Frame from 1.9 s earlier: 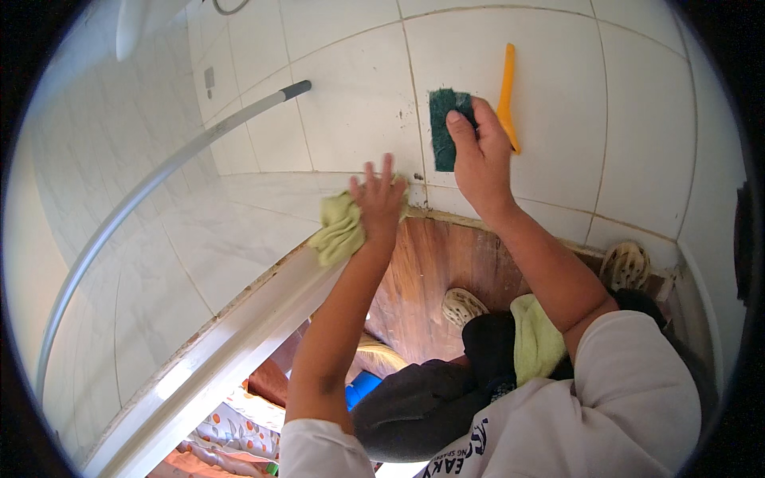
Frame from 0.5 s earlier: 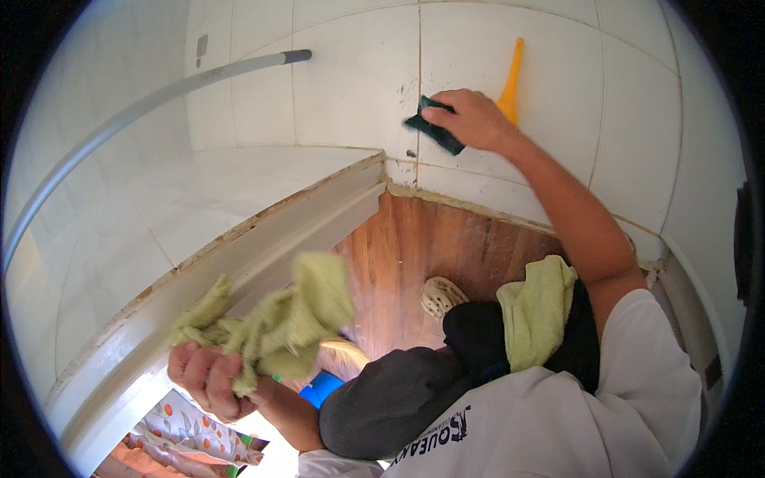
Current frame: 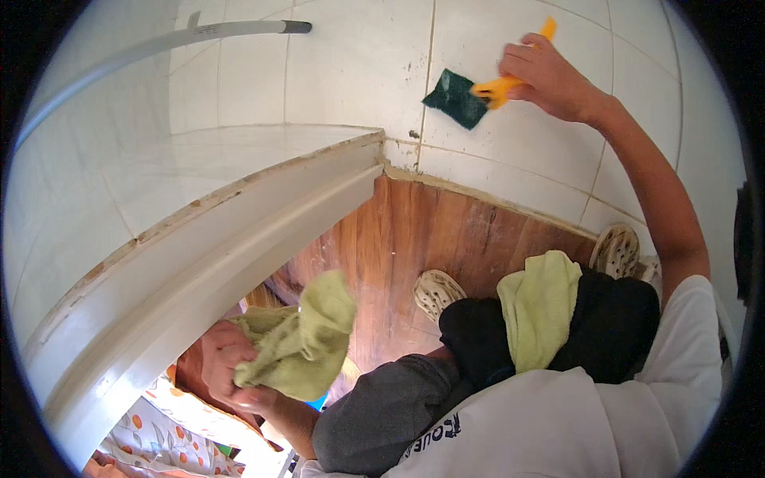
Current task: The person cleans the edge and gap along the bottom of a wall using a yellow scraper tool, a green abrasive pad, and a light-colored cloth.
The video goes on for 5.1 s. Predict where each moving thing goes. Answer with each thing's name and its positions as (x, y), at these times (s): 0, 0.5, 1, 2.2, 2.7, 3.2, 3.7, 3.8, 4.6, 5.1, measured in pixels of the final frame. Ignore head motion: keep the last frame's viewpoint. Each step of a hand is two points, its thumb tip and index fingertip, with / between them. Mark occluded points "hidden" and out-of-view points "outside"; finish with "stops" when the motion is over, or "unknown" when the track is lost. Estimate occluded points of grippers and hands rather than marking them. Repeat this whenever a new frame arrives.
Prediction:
yellow scraper: (516, 74) (373, 111) (372, 111) (373, 111) (372, 113) (372, 118) stops
light green cloth: (296, 339) (266, 330) (263, 336) (260, 339) (258, 339) (258, 338) (260, 347) (261, 346) (259, 338) (255, 341)
left hand: (250, 407)/(245, 359) (170, 345)/(180, 331) (166, 346)/(172, 343) (161, 360)/(179, 348) (159, 349)/(179, 353) (160, 352)/(180, 357) (153, 355)/(192, 387) (156, 354)/(194, 385) (162, 356)/(190, 379) (156, 352)/(183, 379)
right hand: (505, 96)/(495, 80) (383, 141)/(366, 140) (375, 141)/(369, 141) (374, 144)/(365, 138) (374, 145)/(364, 140) (375, 146)/(368, 143) (372, 143)/(373, 141) (373, 146)/(369, 144) (375, 147)/(364, 145) (372, 151)/(365, 148)

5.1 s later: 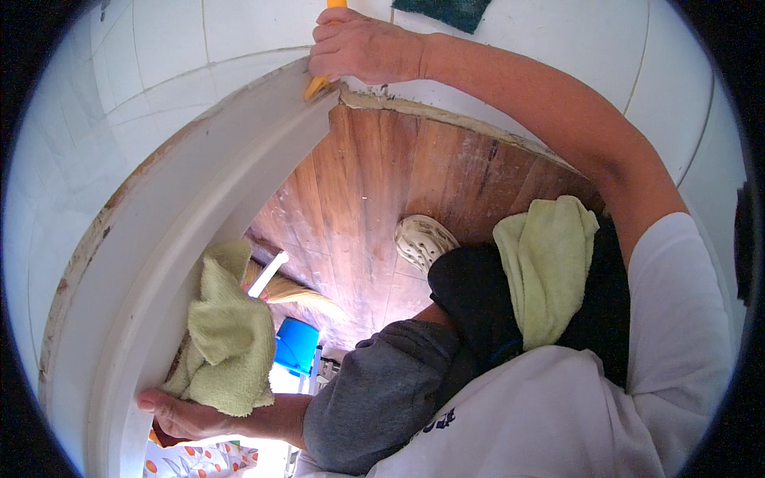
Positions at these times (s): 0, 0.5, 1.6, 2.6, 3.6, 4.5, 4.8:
yellow scraper: (331, 38) (340, 36) (391, 78) (376, 118) (370, 111) (381, 79) (381, 81)
light green cloth: (226, 337) (226, 336) (227, 331) (238, 325) (239, 328) (235, 320) (234, 322)
left hand: (132, 394)/(168, 402) (137, 394)/(153, 396) (139, 393)/(151, 370) (143, 386)/(155, 356) (147, 394)/(165, 372) (139, 380)/(149, 358) (138, 380)/(147, 360)
right hand: (334, 73)/(323, 71) (339, 68)/(323, 66) (339, 77)/(356, 46) (344, 107)/(351, 89) (343, 115)/(343, 91) (352, 82)/(362, 66) (353, 82)/(360, 69)

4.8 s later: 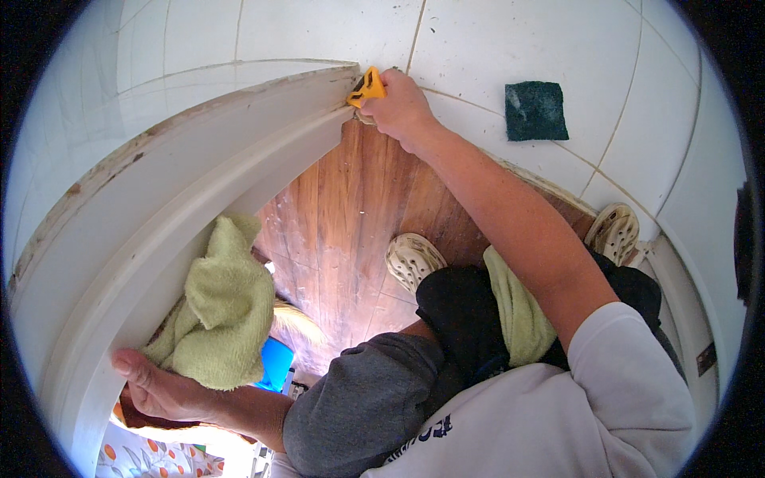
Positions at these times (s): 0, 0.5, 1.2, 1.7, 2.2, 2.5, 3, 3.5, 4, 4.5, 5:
yellow scraper: (390, 105) (386, 107) (394, 100) (386, 101) (407, 88) (394, 98) (388, 100) (400, 102) (392, 117) (525, 34) (529, 26)
dark green scouring pad: (535, 111) (535, 111) (535, 111) (535, 111) (535, 111) (535, 111) (535, 111) (535, 111) (535, 111) (535, 111) (554, 101)
right hand: (365, 102)/(372, 92) (355, 105)/(365, 93) (367, 102)/(371, 90) (359, 105)/(362, 92) (373, 98)/(373, 83) (368, 103)/(370, 93) (362, 105)/(363, 95) (371, 101)/(373, 102) (358, 100)/(360, 100) (497, 8)/outside (526, 121)/(518, 107)

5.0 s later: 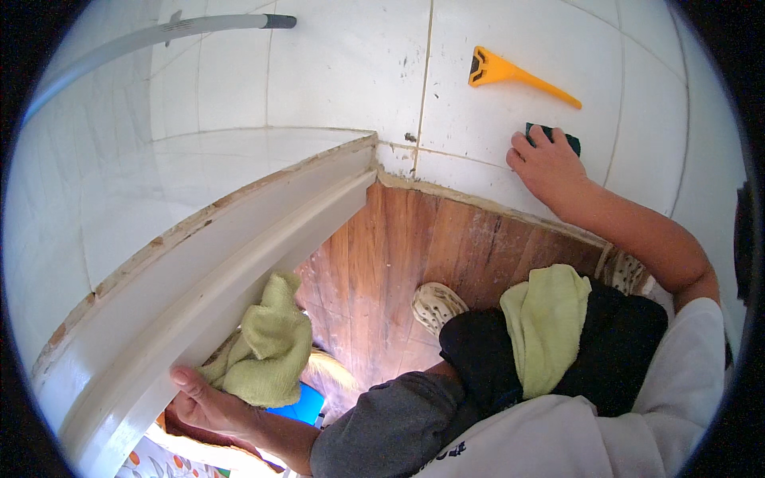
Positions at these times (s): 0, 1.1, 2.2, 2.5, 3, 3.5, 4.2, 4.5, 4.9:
dark green scouring pad: (552, 146) (377, 192) (388, 203) (393, 199) (590, 181) stops
light green cloth: (267, 347) (273, 343) (272, 342) (275, 340) (354, 351) (393, 256) (385, 233) (369, 244) (325, 272)
left hand: (171, 365)/(193, 355) (171, 363)/(199, 351) (169, 369)/(183, 353) (171, 372)/(181, 352) (283, 331)/(299, 340) (342, 244)/(389, 239) (373, 242)/(383, 223) (357, 255)/(373, 239) (332, 300)/(337, 258)
right hand: (529, 169)/(521, 157) (369, 174)/(372, 175) (367, 164)/(370, 165) (372, 166)/(371, 166) (455, 218)/(448, 204) (386, 176)/(384, 164) (370, 167)/(364, 154) (371, 169)/(364, 157) (318, 188)/(307, 177)

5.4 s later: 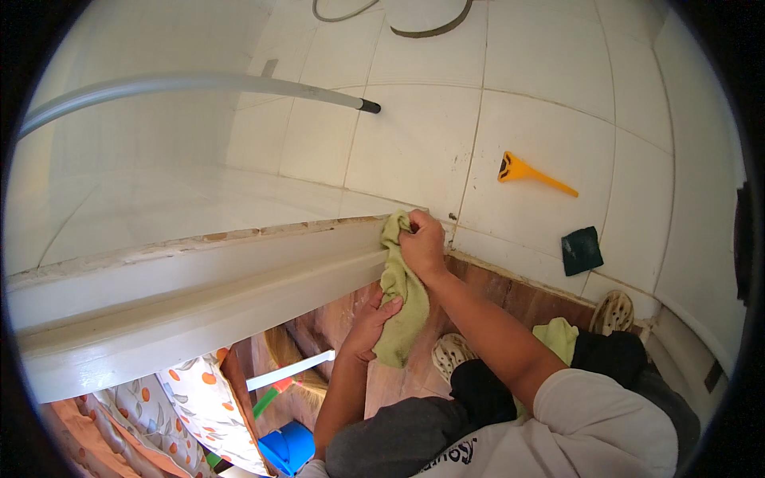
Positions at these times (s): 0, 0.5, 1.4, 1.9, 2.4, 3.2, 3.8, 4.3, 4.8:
yellow scraper: (534, 174) (534, 174) (534, 174) (530, 173) (461, 219) (427, 238) (408, 211) (404, 210) (394, 208)
light green cloth: (403, 290) (387, 297) (396, 298) (409, 331) (406, 324) (413, 329) (415, 328) stops
left hand: (394, 303)/(396, 284) (392, 299)/(396, 283) (388, 294)/(390, 276) (401, 317)/(407, 303) (396, 323)/(400, 312) (406, 332)/(408, 319) (407, 335)/(409, 322) unknown
right hand: (394, 233)/(397, 227) (378, 234)/(384, 228) (378, 243)/(387, 237) (537, 172)/(546, 158) (436, 243)/(444, 223) (422, 227)/(411, 230) (392, 229)/(390, 223) (389, 229)/(394, 217) (383, 236)/(388, 223)

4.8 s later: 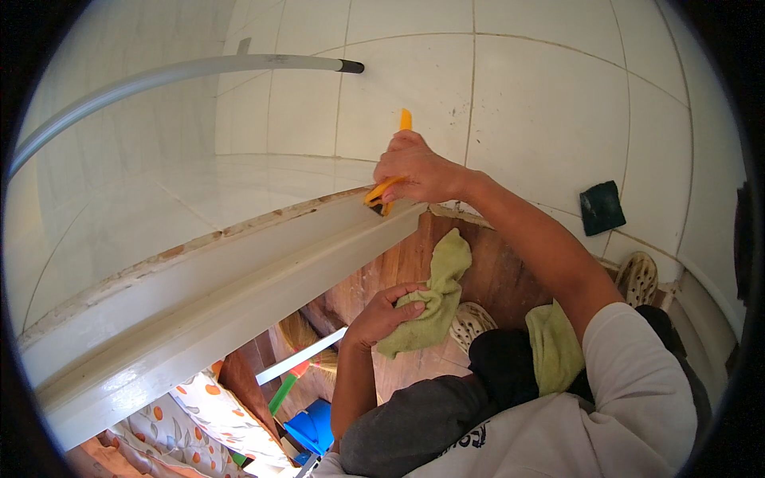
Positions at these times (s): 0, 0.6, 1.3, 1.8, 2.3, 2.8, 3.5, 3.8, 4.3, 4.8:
yellow scraper: (394, 170) (378, 171) (364, 166) (356, 171) (269, 160) (356, 136) (355, 140) (351, 142) (365, 135) (366, 137)
right hand: (386, 202)/(389, 187) (370, 204)/(371, 186) (352, 208)/(353, 191) (352, 212)/(353, 193) (301, 207)/(300, 188) (358, 177)/(364, 159) (348, 194)/(356, 181) (344, 196)/(359, 191) (355, 188)/(368, 191) (355, 189)/(364, 192)

